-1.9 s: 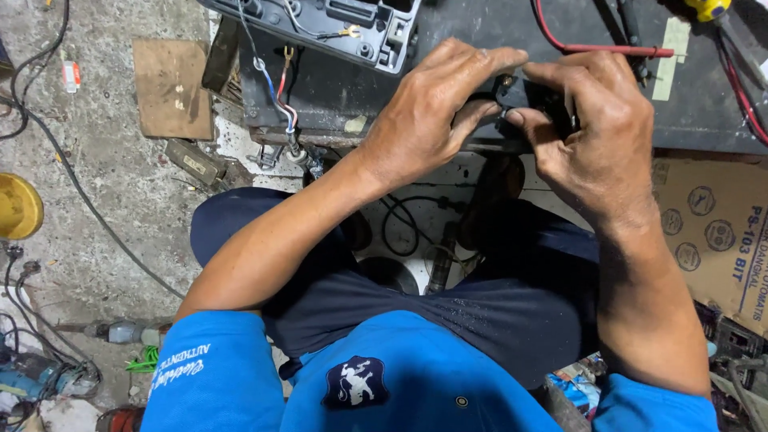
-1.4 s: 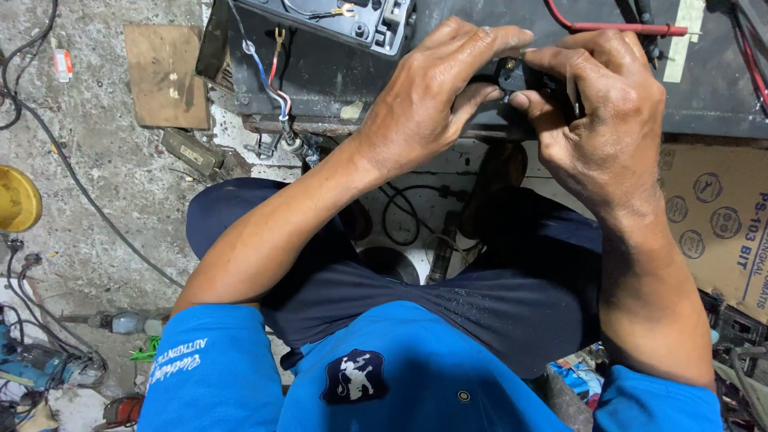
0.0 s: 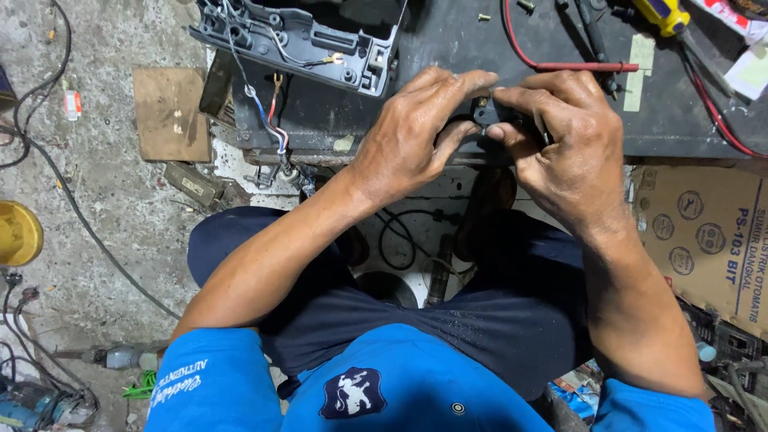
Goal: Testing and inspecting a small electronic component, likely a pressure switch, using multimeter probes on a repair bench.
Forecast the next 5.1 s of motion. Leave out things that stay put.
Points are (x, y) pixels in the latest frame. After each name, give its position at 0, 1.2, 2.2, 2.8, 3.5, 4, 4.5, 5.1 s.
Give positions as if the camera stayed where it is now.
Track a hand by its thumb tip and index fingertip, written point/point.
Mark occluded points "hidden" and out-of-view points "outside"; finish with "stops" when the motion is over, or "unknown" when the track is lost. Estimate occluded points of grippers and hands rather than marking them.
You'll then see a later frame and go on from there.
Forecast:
black switch body with brass contacts: (490, 113) (490, 111) (507, 94) (511, 101) (503, 106) (498, 115) stops
black switch cover: (492, 112) (492, 110) (511, 88) (514, 95) (505, 104) (501, 113) stops
red-handled blade tool: (545, 132) (545, 132) (570, 130) (576, 135) (559, 128) hidden hidden hidden
left hand: (473, 123)/(492, 77) (473, 122)/(492, 76) (504, 118)/(501, 48) (502, 121)/(506, 56) (488, 126)/(499, 72) (483, 132)/(494, 91) (483, 127)/(490, 97) (483, 123)/(491, 97)
right hand: (482, 122)/(500, 92) (490, 125)/(500, 95) (501, 115)/(526, 78) (507, 121)/(527, 78) (509, 118)/(518, 84) (495, 128)/(509, 93) (490, 128)/(508, 100) (491, 127)/(505, 98)

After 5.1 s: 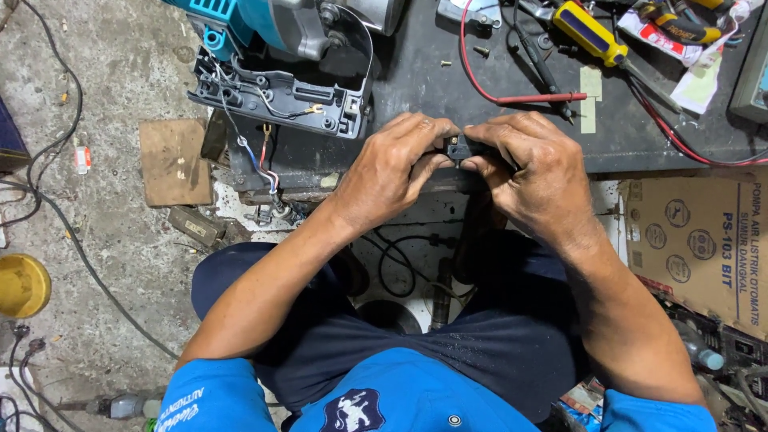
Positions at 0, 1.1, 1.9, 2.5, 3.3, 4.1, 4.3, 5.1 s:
black switch body with brass contacts: (461, 149) (462, 148) (462, 148) (464, 150) (462, 149) (467, 138) (470, 134) (476, 130)
black switch cover: (462, 149) (463, 146) (464, 147) (465, 149) (463, 148) (467, 134) (470, 130) (476, 122)
left hand: (451, 156)/(455, 133) (453, 157)/(455, 134) (449, 156)/(458, 131) (448, 154)/(461, 131) (448, 153)/(460, 128) (448, 147)/(452, 118) (452, 154)/(455, 105) (452, 145)/(461, 85)
right hand: (458, 159)/(469, 133) (461, 156)/(469, 131) (471, 156)/(466, 131) (468, 158)/(466, 133) (468, 157)/(465, 131) (479, 155)/(476, 117) (479, 149)/(477, 116) (484, 137)/(490, 100)

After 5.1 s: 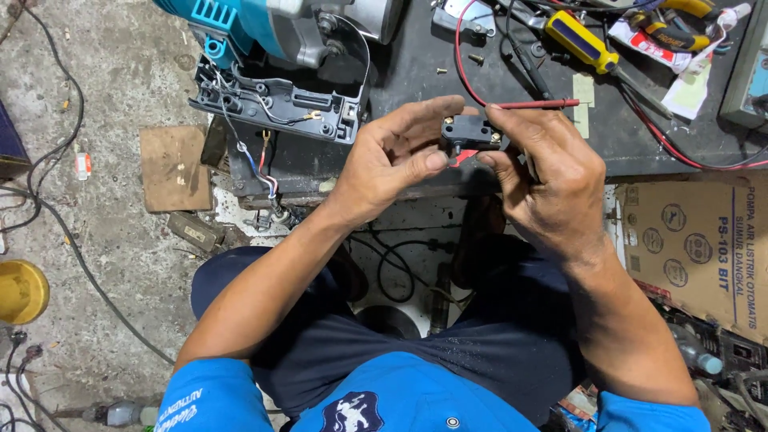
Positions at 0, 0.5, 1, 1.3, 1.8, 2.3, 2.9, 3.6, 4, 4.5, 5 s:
black switch body with brass contacts: (472, 136) (468, 134) (461, 132) (455, 126) (452, 123) (456, 127) (453, 125) (461, 138) (467, 142) (457, 151) (458, 153)
black switch cover: (472, 128) (468, 127) (462, 124) (454, 117) (452, 115) (457, 119) (453, 119) (462, 135) (467, 139) (461, 148) (459, 153)
red-handled blade tool: (529, 166) (524, 165) (513, 154) (517, 150) (526, 144) (618, 196) (583, 224) (494, 155) (503, 151) (488, 159) (488, 159)
left hand: (449, 151)/(457, 93) (460, 162)/(450, 88) (445, 136)/(454, 100) (434, 122)/(450, 98) (436, 124)/(446, 94) (446, 132)/(450, 100) (446, 136)/(448, 102) (453, 152)/(458, 110) (455, 163)/(459, 115) (447, 162)/(453, 135) (450, 159)/(456, 136)
right hand: (479, 143)/(485, 107) (473, 145)/(481, 106) (474, 147)/(493, 96) (501, 177)/(540, 78) (517, 144)/(513, 122) (506, 137)/(484, 112) (492, 146)/(483, 111) (469, 153)/(477, 108) (478, 150)/(479, 118) (469, 164)/(467, 120) (464, 161)/(467, 133)

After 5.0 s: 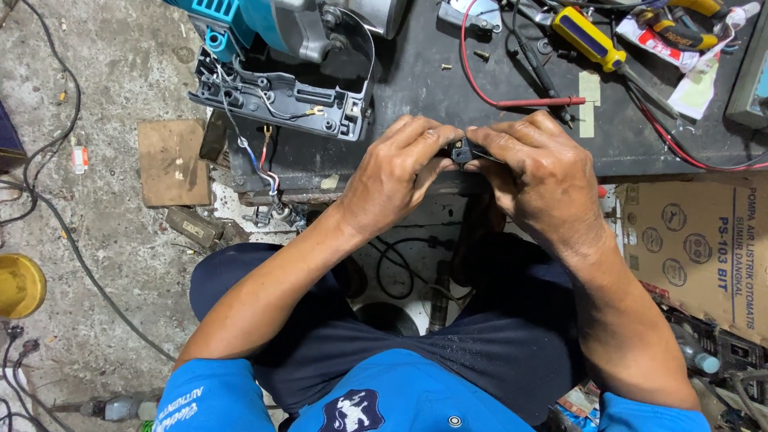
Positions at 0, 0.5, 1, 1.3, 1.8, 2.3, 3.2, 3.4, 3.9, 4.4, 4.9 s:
black switch body with brass contacts: (462, 151) (461, 152) (460, 150) (460, 150) (473, 147) (462, 127) (463, 129) (459, 125) (460, 127) stops
black switch cover: (463, 151) (462, 151) (467, 148) (469, 147) (512, 126) (524, 124) (517, 128) (514, 128) (520, 123) stops
small red plastic insert plate: (468, 150) (468, 150) (468, 150) (468, 150) (468, 150) (468, 150) (468, 150) (468, 150) (457, 162) (451, 175) (484, 159)
red-handled blade tool: (492, 157) (491, 156) (495, 151) (495, 152) (543, 137) (549, 133) (544, 139) (639, 198) (602, 194) (588, 187) (522, 189)
left hand: (453, 157)/(460, 133) (453, 156)/(458, 133) (452, 156)/(458, 133) (453, 157)/(458, 133) (454, 157)/(458, 131) (447, 147)/(442, 119) (445, 149)/(440, 119) stops
right hand: (467, 159)/(471, 130) (465, 159)/(469, 129) (471, 158)/(474, 125) (473, 156)/(476, 123) (517, 129)/(524, 100) (535, 129)/(540, 96) (527, 142)/(530, 104) (517, 157)/(516, 123) (465, 184)/(476, 156) (475, 183)/(468, 175) (508, 169)/(493, 164)

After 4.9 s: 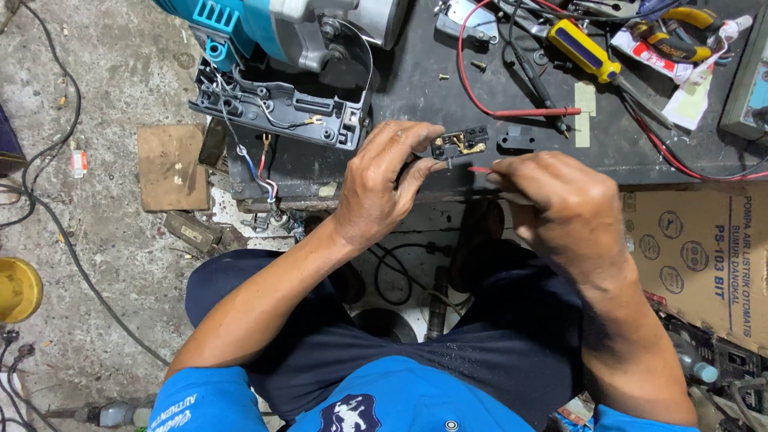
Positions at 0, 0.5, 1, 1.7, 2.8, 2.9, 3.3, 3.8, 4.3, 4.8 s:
black switch body with brass contacts: (460, 143) (464, 153) (463, 157) stops
small red plastic insert plate: (480, 170) (506, 150) (506, 150) (494, 150) (490, 153) (490, 148) (495, 151) (500, 147) (507, 158) (503, 158)
red-handled blade tool: (518, 199) (571, 167) (570, 164) (560, 157) (560, 159) (565, 155) (558, 157) (563, 163) (571, 155) (566, 157)
left hand: (437, 156)/(440, 127) (450, 167)/(445, 140) (451, 167)/(447, 143) (435, 158)/(442, 120) (482, 141)/(498, 131) (477, 135)/(499, 124) (493, 143)/(498, 138) (494, 136)/(497, 135) (499, 142)/(500, 145) (498, 138)/(502, 136)
right hand: (504, 179)/(490, 175) (516, 161)/(512, 155) (518, 157)/(512, 155) (509, 152)/(496, 158) (506, 151)/(497, 156) (509, 149)/(500, 152) (498, 153)/(493, 149) (497, 155)/(498, 133) (525, 141)/(503, 152) (513, 147)/(498, 150)

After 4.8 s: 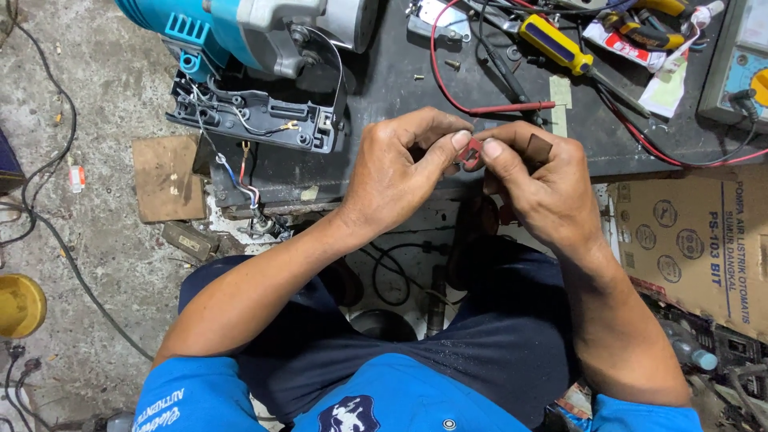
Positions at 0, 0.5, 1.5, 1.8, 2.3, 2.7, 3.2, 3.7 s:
small red plastic insert plate: (470, 155) (473, 150) (478, 141) (474, 136) (464, 136) (458, 142) (439, 153) (434, 154)
red-handled blade tool: (536, 151) (538, 161) (565, 155) (552, 155) (541, 172) (527, 173) (512, 173) (508, 172)
left hand: (466, 135)/(471, 133) (472, 138)/(477, 139) (468, 152)/(471, 119) (458, 138)/(467, 124) (450, 133)/(458, 125) (420, 152)/(432, 118) (419, 179)/(420, 127) (419, 176)/(420, 125)
right hand: (484, 143)/(471, 147) (476, 152)/(472, 144) (493, 142)/(488, 129) (491, 141)/(497, 127) (478, 149)/(482, 139) (477, 149)/(476, 143) (456, 160)/(458, 150) (450, 163)/(453, 153)

